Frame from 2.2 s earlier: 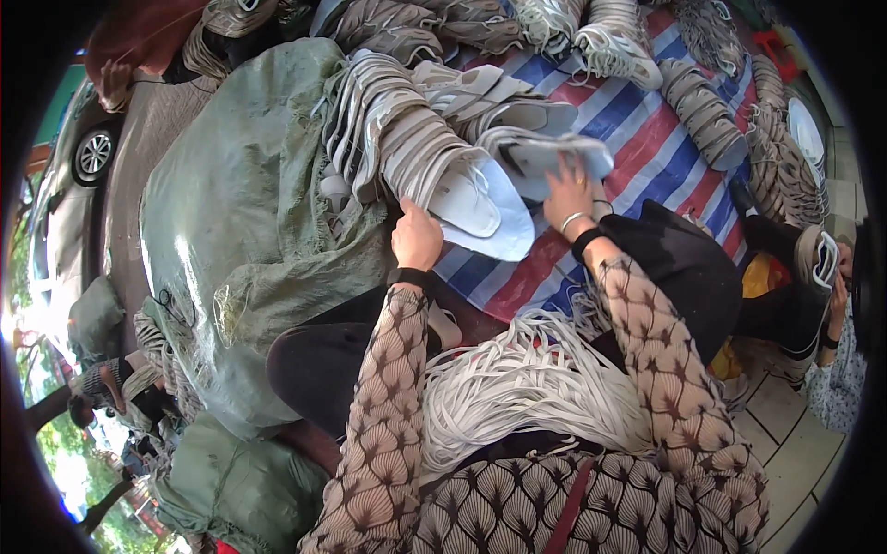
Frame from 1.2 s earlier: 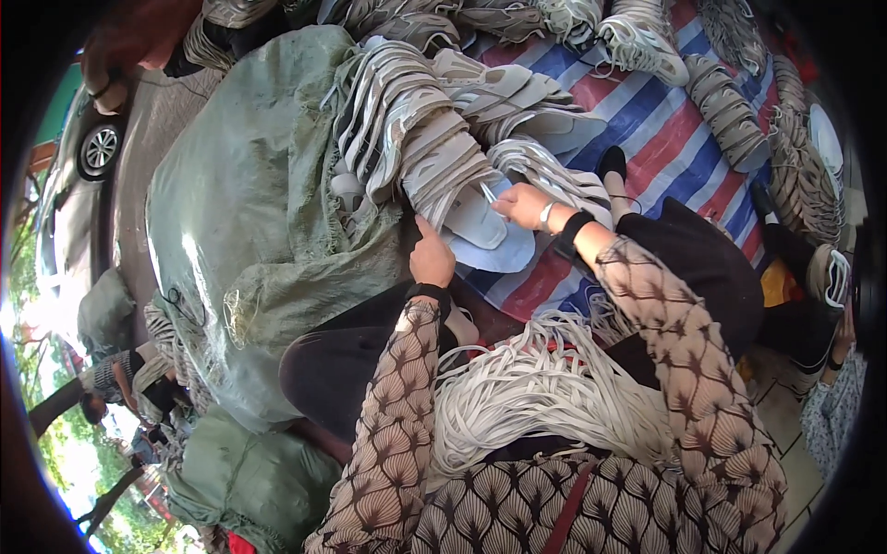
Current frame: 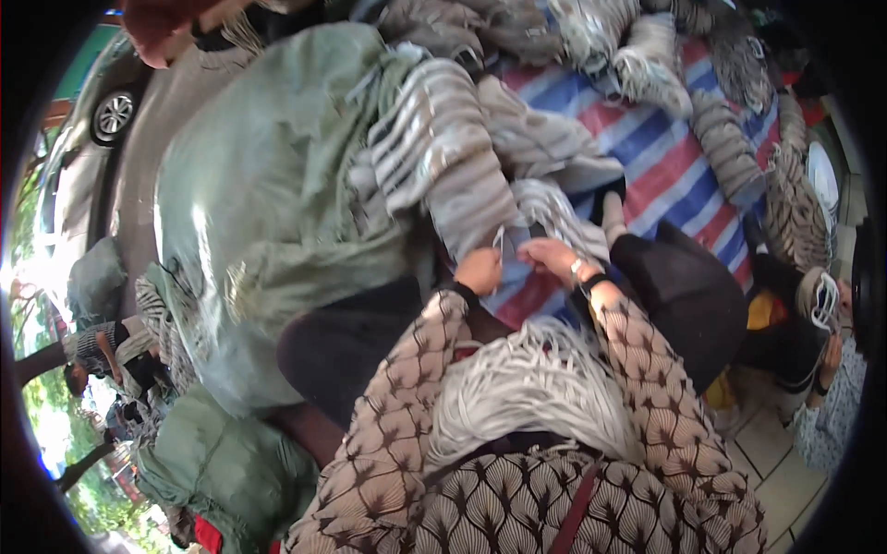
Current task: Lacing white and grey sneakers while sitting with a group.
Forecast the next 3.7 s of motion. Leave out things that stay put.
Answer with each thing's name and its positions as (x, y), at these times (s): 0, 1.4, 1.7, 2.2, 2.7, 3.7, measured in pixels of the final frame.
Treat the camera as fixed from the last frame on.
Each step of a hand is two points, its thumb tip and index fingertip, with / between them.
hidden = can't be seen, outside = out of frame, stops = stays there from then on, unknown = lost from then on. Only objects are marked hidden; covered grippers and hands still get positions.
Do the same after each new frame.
long stack of nested beige sneaker uppers: (464, 191) (465, 198) (470, 195) (472, 200) (463, 196) (479, 206)
white tie string: (499, 242) (526, 267) (525, 266) (501, 255) (482, 257) hidden
left hand: (505, 265)/(502, 265) (492, 271)/(487, 270) (511, 255)/(506, 263) (510, 277)/(504, 284) (489, 260)/(487, 269) (453, 267)/(449, 273)
right hand: (533, 253)/(525, 253) (545, 313)/(544, 314) (565, 335)/(564, 329) (515, 248)/(513, 226) (533, 317)/(523, 305) outside

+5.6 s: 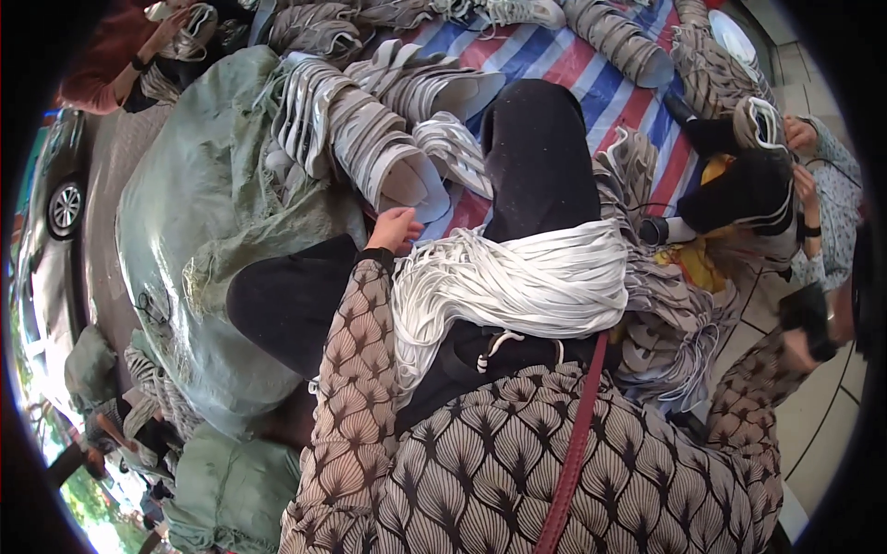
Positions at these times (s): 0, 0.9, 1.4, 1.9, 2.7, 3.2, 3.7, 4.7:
small stack of white and beige sneaker uppers: (455, 152) (455, 152) (455, 152) (455, 152) (455, 152) (451, 173) (454, 171) (421, 165)
bundle of white shoelaces: (506, 284) (458, 343) (430, 329) stops
single white shoelace: hidden hidden (609, 243) (613, 269) (366, 251) (317, 468) (232, 411) (182, 429)
left hand: (414, 210)/(415, 212) (324, 408)/(344, 362) (585, 285)/(599, 290) (227, 426)/(248, 441) (41, 325)/(55, 342) outside (145, 518)/(164, 535) (211, 451)/(229, 445)

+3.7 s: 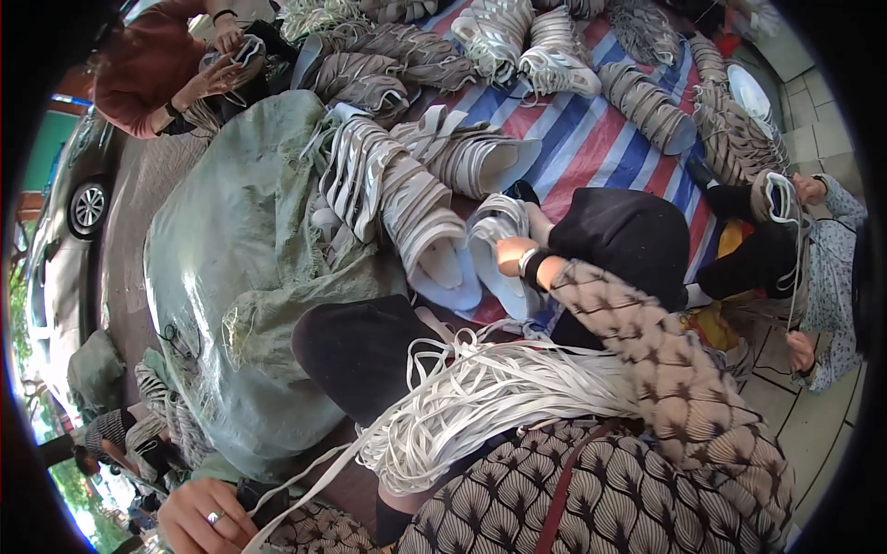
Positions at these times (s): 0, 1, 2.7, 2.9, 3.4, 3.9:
small stack of white and beige sneaker uppers: (499, 242) (497, 261) stops
single white shoelace: (316, 478) (329, 521) (516, 213) (625, 263) (548, 316) (532, 356)
left hand: outside (358, 535)/(371, 527) (132, 313)/(151, 314) (480, 337)/(482, 347) (476, 367)/(472, 383) (534, 365)/(503, 369)
right hand: (503, 260)/(504, 260) (515, 342)/(510, 325) unknown

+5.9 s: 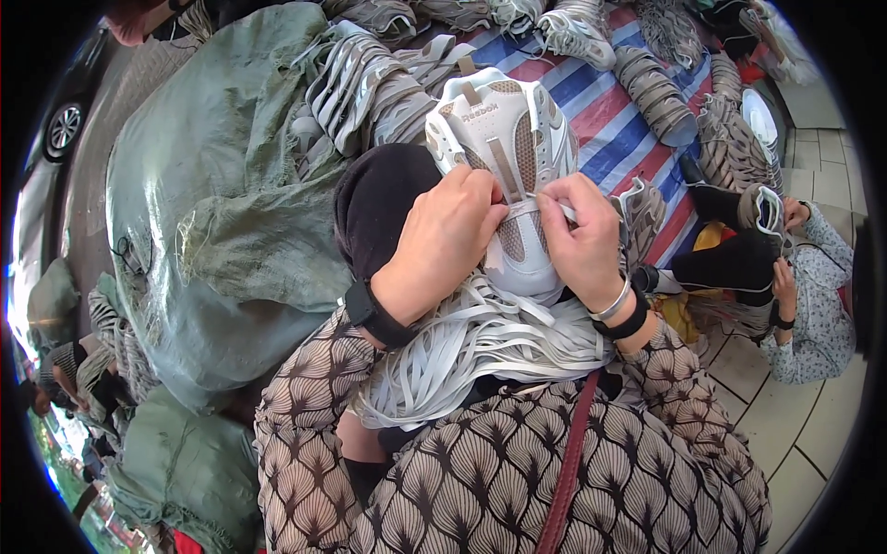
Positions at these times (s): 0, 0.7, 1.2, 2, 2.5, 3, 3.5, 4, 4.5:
single white shoelace: (524, 208) (512, 203) (504, 202) (517, 200) (506, 193) (522, 204) (512, 197) stops
left hand: (498, 213)/(488, 204) (491, 211)/(483, 200) (495, 207)/(478, 200) (246, 202)/(238, 202) (124, 361)/(123, 355) (224, 221)/(229, 208) (470, 224)/(458, 223) (476, 220)/(466, 223) (481, 213)/(465, 223)
right hand: (545, 201)/(550, 201) (527, 203)/(530, 195) (524, 201)/(523, 195) (797, 213)/(794, 189) unknown

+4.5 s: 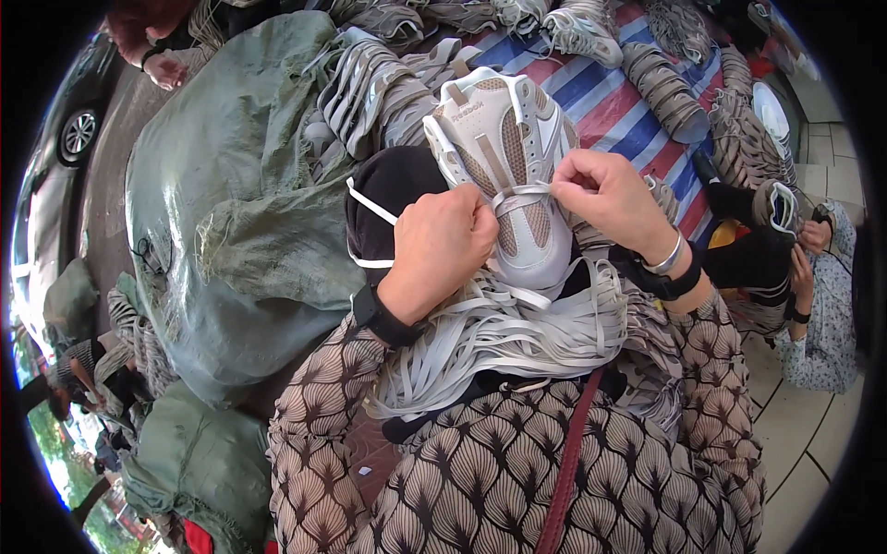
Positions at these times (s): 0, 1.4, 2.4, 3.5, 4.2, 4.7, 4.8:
small stack of white and beige sneaker uppers: (509, 173) (495, 178) (494, 180) (482, 177) (487, 178) (485, 192) (487, 195)
single white shoelace: (520, 193) (498, 216) (496, 213) (473, 218) stops
left hand: (484, 210)/(470, 220) (469, 243)/(465, 214) (469, 209)/(455, 211) (456, 211)/(448, 220) (452, 226)/(450, 220) (449, 207)/(444, 213) (449, 210)/(444, 214)
right hand: (561, 187)/(565, 191) (552, 217)/(529, 172) (527, 222)/(533, 201) (499, 222)/(501, 197) (505, 228)/(507, 203) (512, 225)/(524, 201) (514, 227)/(524, 202)

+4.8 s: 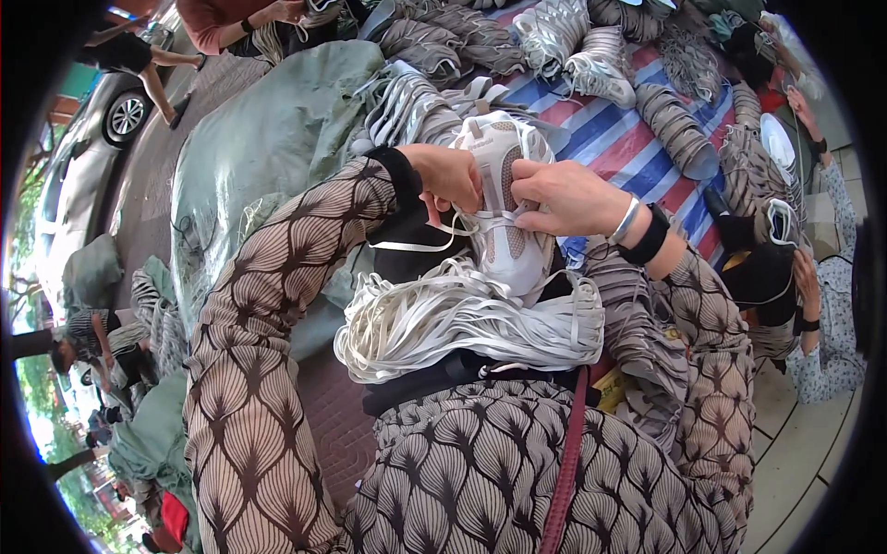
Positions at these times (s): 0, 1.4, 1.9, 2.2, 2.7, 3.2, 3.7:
single white shoelace: (492, 220) (494, 220) (516, 215) (522, 211) (516, 215) (472, 169) (466, 173)
left hand: (472, 212)/(467, 216) (477, 217)/(467, 223) (500, 196)/(502, 194) (507, 219)/(506, 212) (508, 185)/(503, 184) (448, 116)/(454, 116) (435, 106)/(446, 96)
right hand: (525, 226)/(534, 206) (525, 226)/(534, 205) (535, 223)/(539, 202) (542, 217)/(545, 202) (543, 206)/(551, 204) (475, 104)/(472, 114) (463, 101)/(457, 112)

